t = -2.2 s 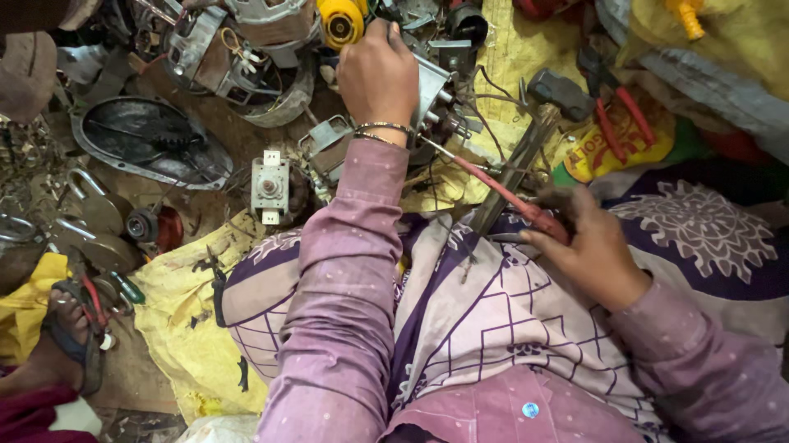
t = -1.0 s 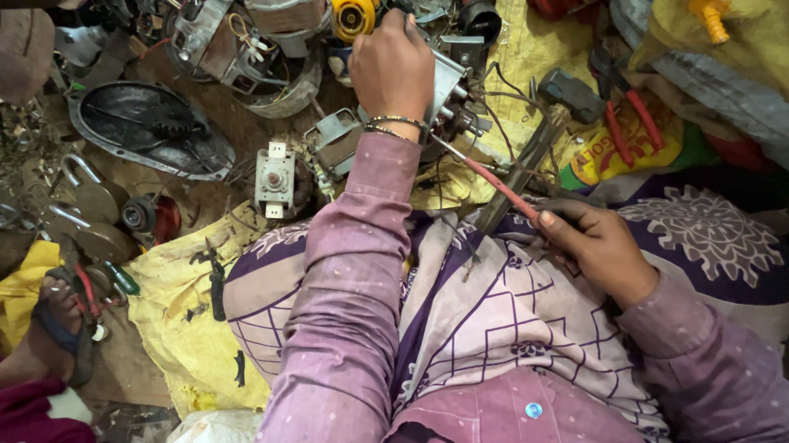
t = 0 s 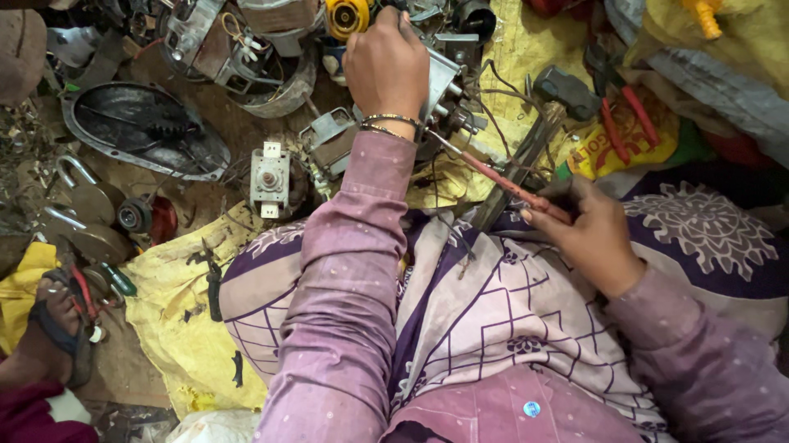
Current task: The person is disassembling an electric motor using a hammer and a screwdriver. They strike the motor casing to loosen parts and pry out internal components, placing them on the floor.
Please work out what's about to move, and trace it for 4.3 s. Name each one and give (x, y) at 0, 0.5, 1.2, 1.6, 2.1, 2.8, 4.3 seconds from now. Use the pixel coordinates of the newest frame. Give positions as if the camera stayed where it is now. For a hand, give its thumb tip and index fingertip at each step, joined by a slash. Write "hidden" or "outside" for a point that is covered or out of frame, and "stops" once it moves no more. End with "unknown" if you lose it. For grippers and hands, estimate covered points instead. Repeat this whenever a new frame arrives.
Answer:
red-handled screwdriver: (503, 182) (502, 189) (497, 180) (526, 170) (534, 166) (544, 165) (479, 139)
right hand: (531, 212)/(547, 195) (512, 206)/(535, 198) (482, 172)/(491, 175) (485, 161)/(501, 153) (482, 153)/(490, 143) (482, 152)/(496, 143) (430, 137)/(432, 133)

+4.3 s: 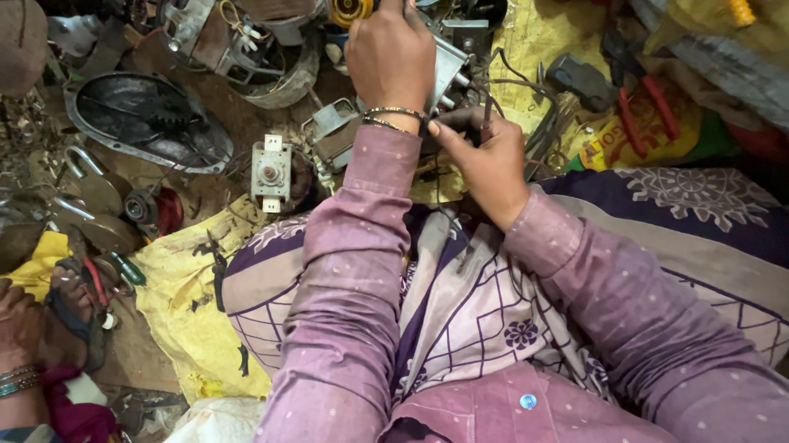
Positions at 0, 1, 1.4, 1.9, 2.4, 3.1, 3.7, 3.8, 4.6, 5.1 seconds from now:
red-handled screwdriver: (486, 130) (481, 138) (512, 139) (627, 144) (497, 122) (487, 114) (498, 132) (476, 156) (459, 165) (535, 157)
silver electric motor with wires: (441, 69) (441, 70) (441, 71) (434, 75) (434, 76) (424, 79) (420, 78) (421, 79) (423, 76) (405, 76)
left hand: (411, 3)/(402, 6) (410, 6)/(401, 10) (409, 6)/(402, 11) (405, 6)/(398, 11) (394, 14)/(387, 16) (381, 16)/(377, 19) (383, 16)/(378, 18) (384, 14)/(379, 16) (378, 11)/(377, 22) (356, 9)/(361, 17)
right hand: (434, 128)/(436, 123) (441, 134)/(450, 126) (460, 138)/(469, 122) (666, 35)/(635, 35) (466, 125)/(475, 42) (468, 127)/(458, 60) (461, 136)/(462, 62) (455, 158)/(440, 80) (454, 169)/(424, 101) (483, 140)/(475, 113)

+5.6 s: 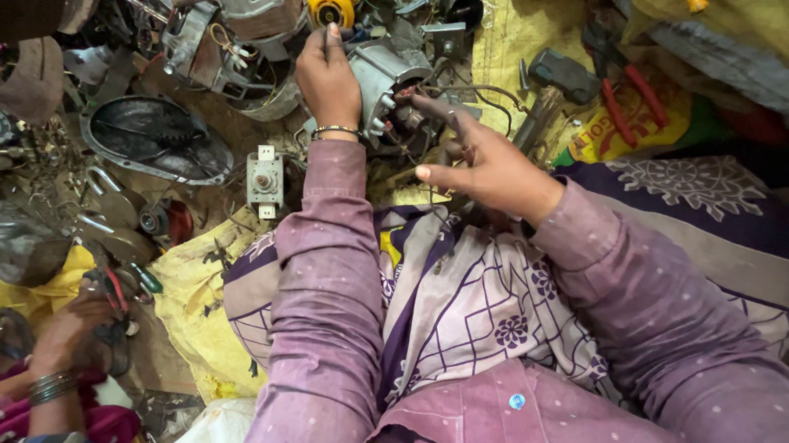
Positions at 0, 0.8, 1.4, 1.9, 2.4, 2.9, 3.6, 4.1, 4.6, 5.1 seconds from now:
red-handled screwdriver: (471, 154) (458, 164) (452, 154) (467, 143) (479, 135) (483, 133) (526, 171) (459, 176) (449, 172) (467, 166)
right hand: (420, 175)/(417, 99) (411, 189)/(410, 96) (408, 173)/(408, 97) (442, 141)/(431, 86) (448, 124)/(443, 100) (441, 127)/(445, 117) (468, 185)/(473, 173) (434, 181)/(447, 174) (415, 167)/(416, 142) (407, 158)/(407, 141)

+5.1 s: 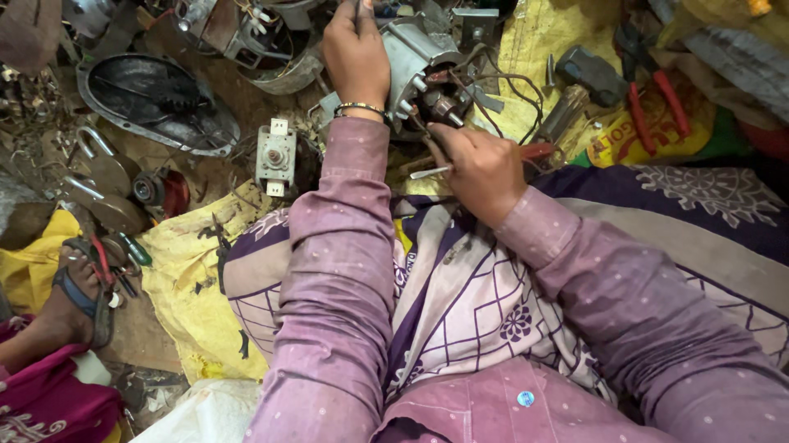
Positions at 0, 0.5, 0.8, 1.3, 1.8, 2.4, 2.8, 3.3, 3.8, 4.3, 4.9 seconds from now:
red-handled screwdriver: (493, 159) (541, 135) (489, 160) (511, 161) (480, 203) (498, 155) (480, 168) (488, 131) (482, 138) (476, 139) (471, 142)
right hand: (430, 145)/(433, 127) (550, 73)/(515, 110) (462, 163)/(474, 151) (467, 157)/(486, 149) (419, 198)/(440, 197) (456, 124)/(478, 162) (439, 168)/(457, 174) (451, 107)/(453, 92) (419, 124)/(421, 105) (432, 119)/(436, 103) (425, 127)/(426, 103)

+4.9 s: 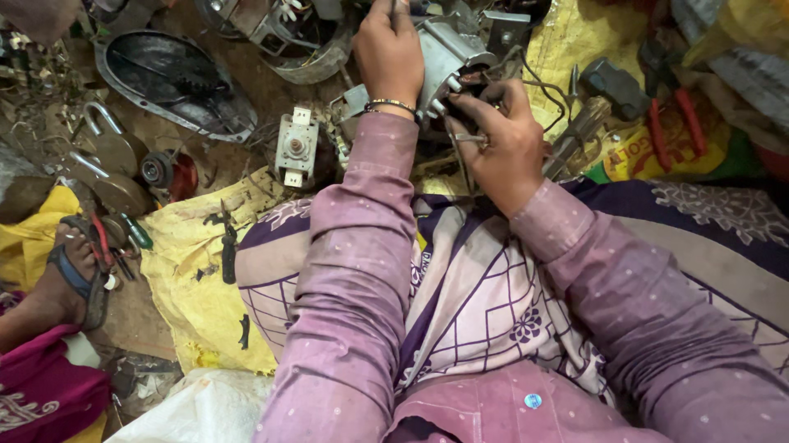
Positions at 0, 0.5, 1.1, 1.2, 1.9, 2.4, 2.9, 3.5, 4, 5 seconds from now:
red-handled screwdriver: (499, 141) (520, 122) (522, 104) (518, 105) (515, 100) (520, 110) (522, 98) (514, 105) (520, 104) (586, 120)
silver electric motor with wires: (446, 66) (447, 69) (451, 71) (452, 69) (452, 66) (451, 62) (452, 62) (462, 59) (457, 60) (450, 59)
right hand: (453, 123)/(457, 99) (464, 102)/(478, 76) (469, 95)/(483, 85) (469, 98)/(485, 85) (472, 90)/(478, 88) (477, 103)/(490, 93) (472, 91)/(484, 85) (478, 94)/(492, 86) (475, 89)/(491, 76) (538, 75)/(542, 71)

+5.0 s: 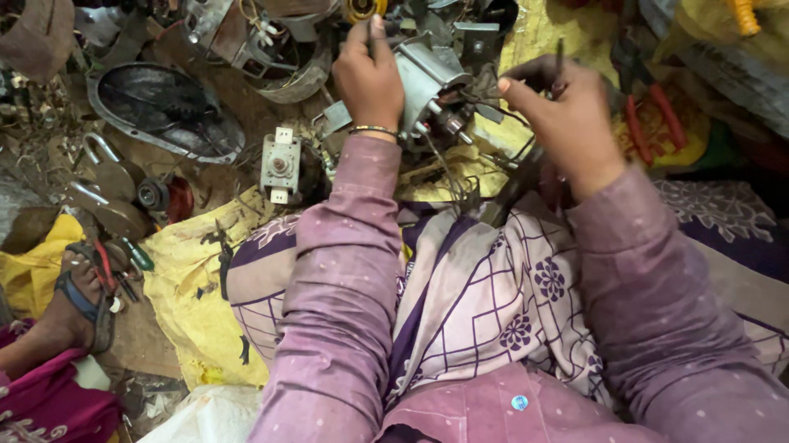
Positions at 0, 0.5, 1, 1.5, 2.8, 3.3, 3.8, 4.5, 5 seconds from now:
red-handled screwdriver: (555, 129) (566, 137) (585, 145) (601, 197) hidden hidden hidden (544, 184) hidden
silver electric motor with wires: (423, 79) (418, 73) (408, 77) (393, 98) (407, 81) (403, 82) (523, 99) (406, 62) (421, 76)
left hand: (376, 19)/(377, 20) (374, 5)/(372, 15) (362, 8)/(362, 7) (333, 72)/(331, 68) (248, 100)/(249, 83) (274, 82)/(281, 65) (324, 98)/(301, 56) (449, 112)/(365, 49) (424, 120)/(373, 35)
right hand: (506, 89)/(510, 85) (509, 93)/(521, 96) (558, 85)/(546, 91) (578, 161)/(571, 164) (452, 107)/(513, 11) (412, 115)/(441, 32) (523, 122)/(579, 64) (579, 137)/(582, 127) (531, 152)/(537, 143)

